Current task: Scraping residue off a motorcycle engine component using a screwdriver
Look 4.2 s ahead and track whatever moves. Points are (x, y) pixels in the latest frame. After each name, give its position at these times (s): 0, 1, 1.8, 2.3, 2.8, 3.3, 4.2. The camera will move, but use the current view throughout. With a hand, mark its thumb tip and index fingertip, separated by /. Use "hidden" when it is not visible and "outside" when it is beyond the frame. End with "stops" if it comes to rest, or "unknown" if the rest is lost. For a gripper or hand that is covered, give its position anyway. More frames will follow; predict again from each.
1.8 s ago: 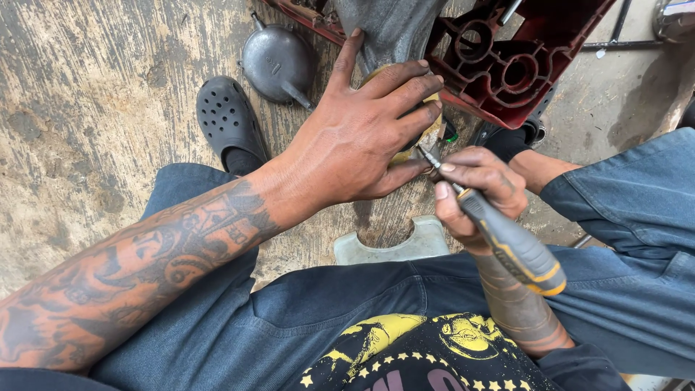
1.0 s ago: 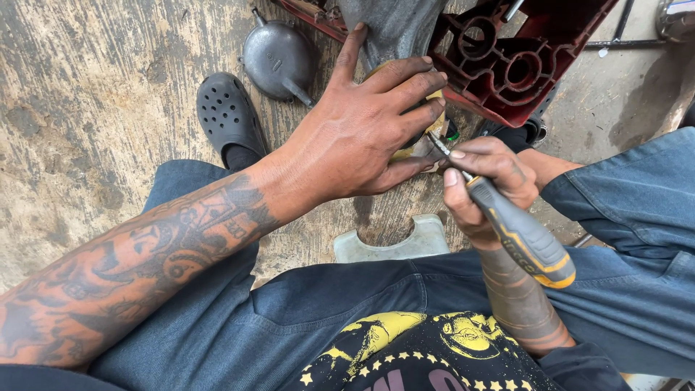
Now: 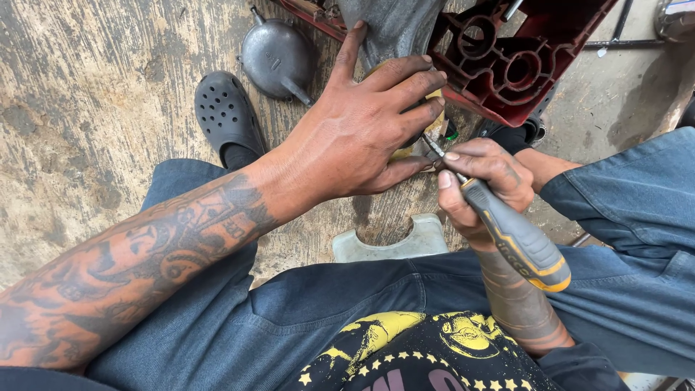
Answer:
grey and yellow screwdriver: (502, 220) (497, 222) (499, 227) (498, 224) (493, 224) (481, 224) (482, 218)
right hand: (444, 167)/(448, 163) (441, 172)/(448, 163) (440, 177)/(445, 169) (442, 173)/(449, 167) (436, 177)/(444, 167) (429, 183)/(442, 170) (437, 178)/(451, 164)

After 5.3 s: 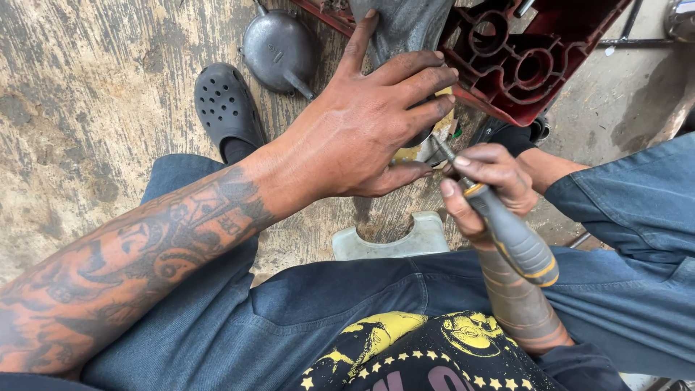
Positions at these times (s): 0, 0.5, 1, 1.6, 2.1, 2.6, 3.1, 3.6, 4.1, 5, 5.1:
grey and yellow screwdriver: (498, 220) (490, 224) (496, 219) (511, 209) (522, 202) (526, 200) (523, 203) (523, 199) (529, 202) (534, 193) (532, 196)
left hand: (424, 174)/(448, 102) (418, 184)/(456, 99) (405, 182)/(453, 99) (404, 185)/(456, 99) (430, 170)/(459, 95) (419, 171)/(459, 94) (424, 170)/(458, 95) (422, 169)/(458, 94) (424, 168)/(459, 94) (424, 169)/(465, 93) (423, 170)/(459, 95)
right hand: (445, 180)/(460, 165) (438, 184)/(452, 168) (441, 181)/(456, 166) (457, 170)/(474, 160) (465, 165)/(479, 152) (467, 164)/(478, 151) (464, 164)/(478, 150) (462, 166)/(475, 150) (462, 172)/(473, 157) (468, 169)/(478, 154) (470, 161)/(484, 148)

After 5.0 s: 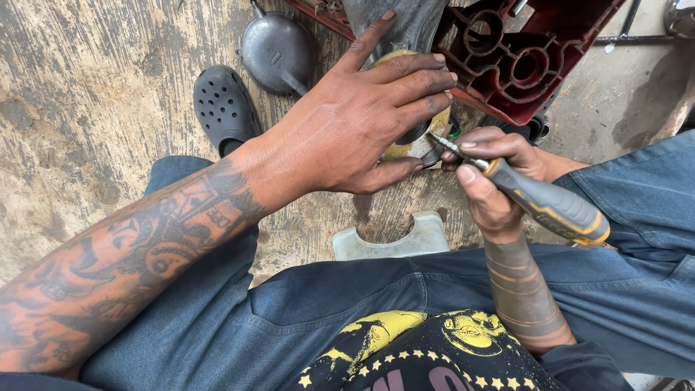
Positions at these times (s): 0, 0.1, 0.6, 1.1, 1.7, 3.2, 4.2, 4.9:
grey and yellow screwdriver: (529, 192) (526, 195) (524, 198) (523, 194) (530, 198) (520, 203) (526, 203) (516, 205)

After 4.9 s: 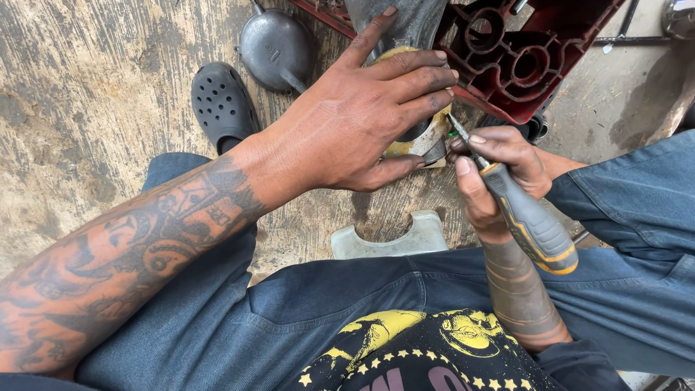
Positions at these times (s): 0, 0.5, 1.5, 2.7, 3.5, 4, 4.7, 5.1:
grey and yellow screwdriver: (517, 204) (525, 202) (529, 200) (612, 180) (625, 181) (617, 209) outside (661, 308)
left hand: (418, 170)/(453, 91) (418, 171)/(454, 92) (416, 169)/(455, 93) (416, 169)/(451, 93) (417, 172)/(449, 94) (442, 196)/(462, 99) (526, 170)/(506, 128) (500, 182)/(474, 112)
right hand: (463, 157)/(477, 147) (469, 158)/(480, 147) (467, 156)/(479, 146) (563, 139)/(579, 129) (578, 137)/(590, 123) (570, 157)/(585, 143) (670, 260)/(682, 242) (615, 279)/(620, 261)

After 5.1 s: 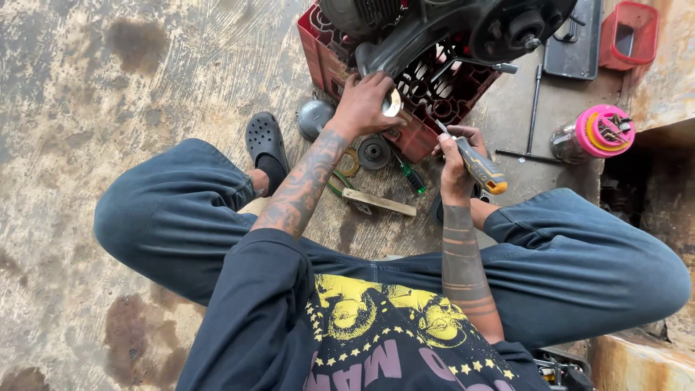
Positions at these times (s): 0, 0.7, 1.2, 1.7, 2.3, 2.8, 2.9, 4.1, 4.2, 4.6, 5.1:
grey and yellow screwdriver: (472, 159) (441, 165) (391, 156) (418, 139) (402, 136) (395, 132) (397, 132) (407, 128) stops
left hand: (407, 123)/(393, 87) (388, 127)/(383, 93) (387, 135)/(383, 90) (386, 132)/(375, 89) (383, 125)/(376, 83) (371, 129)/(379, 97) (370, 125)/(377, 98) (377, 132)/(383, 103) (379, 133)/(384, 102) (379, 128)/(383, 101) (388, 120)/(384, 74)
right hand: (445, 135)/(449, 132) (422, 140)/(437, 134) (378, 142)/(385, 129) (399, 120)/(406, 114) (379, 121)/(390, 110) (378, 119)/(384, 105) (380, 121)/(387, 108) (388, 117)/(394, 104) stops

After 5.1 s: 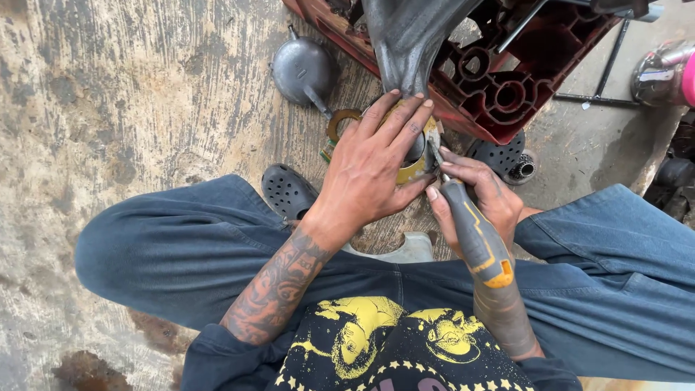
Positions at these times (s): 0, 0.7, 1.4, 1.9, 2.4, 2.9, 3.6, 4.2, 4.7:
grey and yellow screwdriver: (469, 216) (469, 214) (465, 211) (467, 209) (467, 211) (466, 213) (467, 204) stops
right hand: (432, 187)/(444, 168) (431, 182)/(443, 163) (431, 180)/(442, 160) (429, 180)/(442, 159) (430, 181)/(443, 161) (430, 182)/(442, 163) (430, 173)/(442, 156) stops

